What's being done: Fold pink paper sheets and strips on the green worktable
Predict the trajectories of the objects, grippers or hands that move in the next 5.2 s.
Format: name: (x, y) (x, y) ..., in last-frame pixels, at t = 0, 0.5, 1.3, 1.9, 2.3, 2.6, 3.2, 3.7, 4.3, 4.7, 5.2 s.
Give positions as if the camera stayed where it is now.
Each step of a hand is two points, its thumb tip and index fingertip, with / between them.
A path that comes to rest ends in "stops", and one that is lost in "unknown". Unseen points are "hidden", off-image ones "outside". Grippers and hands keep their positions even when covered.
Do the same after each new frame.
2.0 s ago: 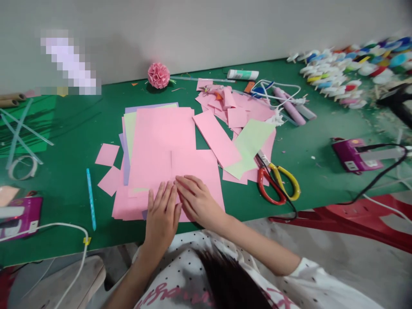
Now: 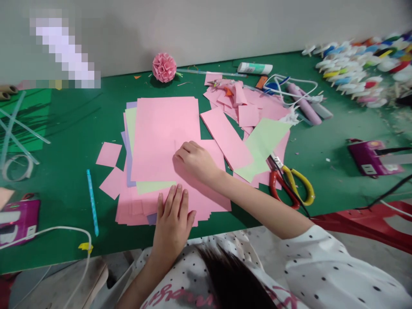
folded pink paper sheet: (202, 175) (202, 176) (201, 176) (201, 176) (201, 175) (201, 175) (202, 175) (201, 175) (202, 175) (202, 175) (174, 166)
right hand: (184, 157)/(179, 161) (181, 153)/(177, 156) (181, 162)/(177, 165) (181, 148)/(176, 150) (180, 141)/(176, 145) (180, 140)/(175, 143) (180, 149)/(175, 151) (180, 164)/(176, 167) (179, 163)/(179, 169) (178, 145)/(181, 143) (192, 121)/(191, 124)

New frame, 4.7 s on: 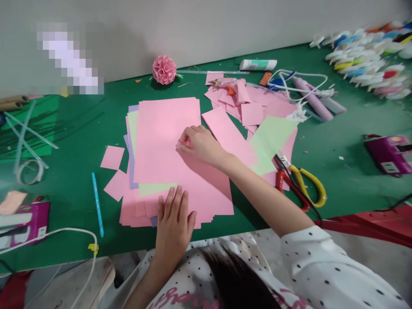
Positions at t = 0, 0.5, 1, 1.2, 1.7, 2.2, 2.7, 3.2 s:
folded pink paper sheet: (205, 176) (175, 169) (176, 164) (172, 164) stops
left hand: (191, 211)/(188, 192) (182, 211)/(171, 202) (198, 217)/(191, 195) (202, 219)/(197, 195) (204, 211)/(200, 193) stops
right hand: (180, 146)/(182, 145) (191, 122)/(192, 126) (199, 186)/(201, 175) (198, 196)/(191, 186) (198, 180)/(195, 181) (198, 165)/(195, 173) (197, 156)/(194, 164) (196, 148)/(192, 155)

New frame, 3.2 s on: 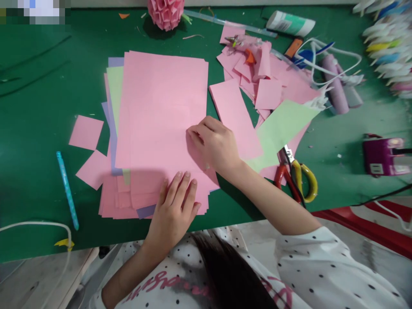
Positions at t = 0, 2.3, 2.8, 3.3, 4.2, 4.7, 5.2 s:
folded pink paper sheet: (160, 149) (161, 150) (157, 147) (158, 148) (159, 147) (156, 158) (154, 158)
right hand: (194, 130)/(188, 139) (194, 161)/(192, 167) (189, 151)/(184, 152) (182, 142)/(178, 131) (194, 162)/(189, 169) (160, 168)/(167, 142) (154, 161)/(155, 125)

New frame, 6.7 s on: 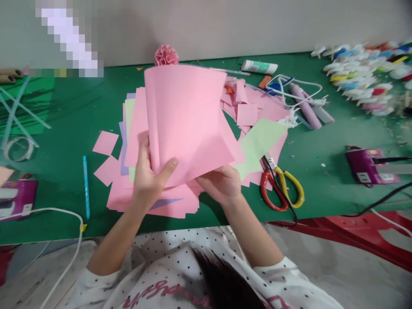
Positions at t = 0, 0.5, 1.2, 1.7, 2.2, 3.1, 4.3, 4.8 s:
folded pink paper sheet: (187, 124) (176, 136) (172, 135) (169, 135) (160, 127) (177, 134) (189, 136) (178, 135)
left hand: (178, 159)/(156, 131) (163, 139)/(170, 126) (164, 114)/(168, 122) (164, 109)/(168, 119) (147, 99)/(146, 102) (167, 113)/(171, 121) (164, 119)/(162, 130) (171, 114)/(167, 125)
right hand: (207, 158)/(191, 143) (181, 131)/(179, 106) (177, 113)/(172, 116) (191, 116)/(188, 120) (238, 103)/(235, 107) (190, 109)/(184, 124) (204, 115)/(192, 114) (181, 117)/(179, 119)

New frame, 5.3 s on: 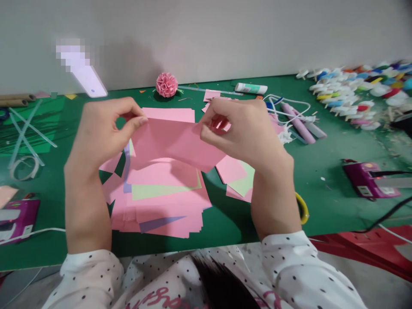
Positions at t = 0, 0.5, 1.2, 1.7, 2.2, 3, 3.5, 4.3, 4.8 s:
folded pink paper sheet: (177, 142) (172, 135) (176, 149) (178, 152) (205, 122) (162, 89) (178, 157) (167, 145) (171, 154)
left hand: (148, 119)/(144, 124) (132, 113)/(130, 117) (161, 127)/(161, 133) (161, 137)/(165, 144) (136, 122)/(138, 127) (165, 113)/(151, 124) (187, 139)/(162, 150) (134, 123)/(125, 129) (172, 140)/(173, 125)
right hand: (208, 128)/(205, 133) (233, 115)/(232, 119) (190, 124)/(185, 126) (184, 127)/(181, 137) (223, 96)/(221, 108) (213, 91)/(211, 63) (187, 111)/(195, 72) (203, 117)/(205, 95) (206, 121)/(201, 121)

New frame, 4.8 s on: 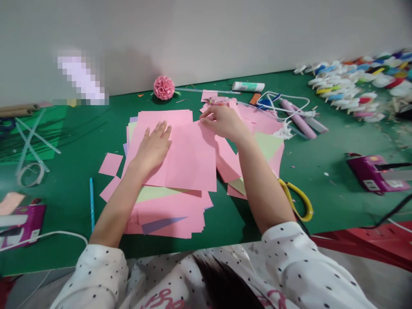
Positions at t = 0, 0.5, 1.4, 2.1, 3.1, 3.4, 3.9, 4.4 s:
folded pink paper sheet: (171, 156) (174, 157) (174, 156) (175, 156) (176, 132) (161, 149) (168, 146) (172, 142)
left hand: (171, 142)/(171, 128) (169, 142)/(165, 129) (169, 138)/(170, 127) (169, 138)/(169, 127) (152, 110)/(144, 128) (143, 100)/(135, 123) (159, 109)/(153, 119) (171, 124)/(174, 126)
right hand: (203, 122)/(199, 123) (204, 124)/(201, 125) (206, 124)/(203, 121) (206, 125)/(204, 121) (166, 139)/(173, 114) (164, 143)/(164, 123) (169, 134)/(170, 129) (178, 127)/(174, 129)

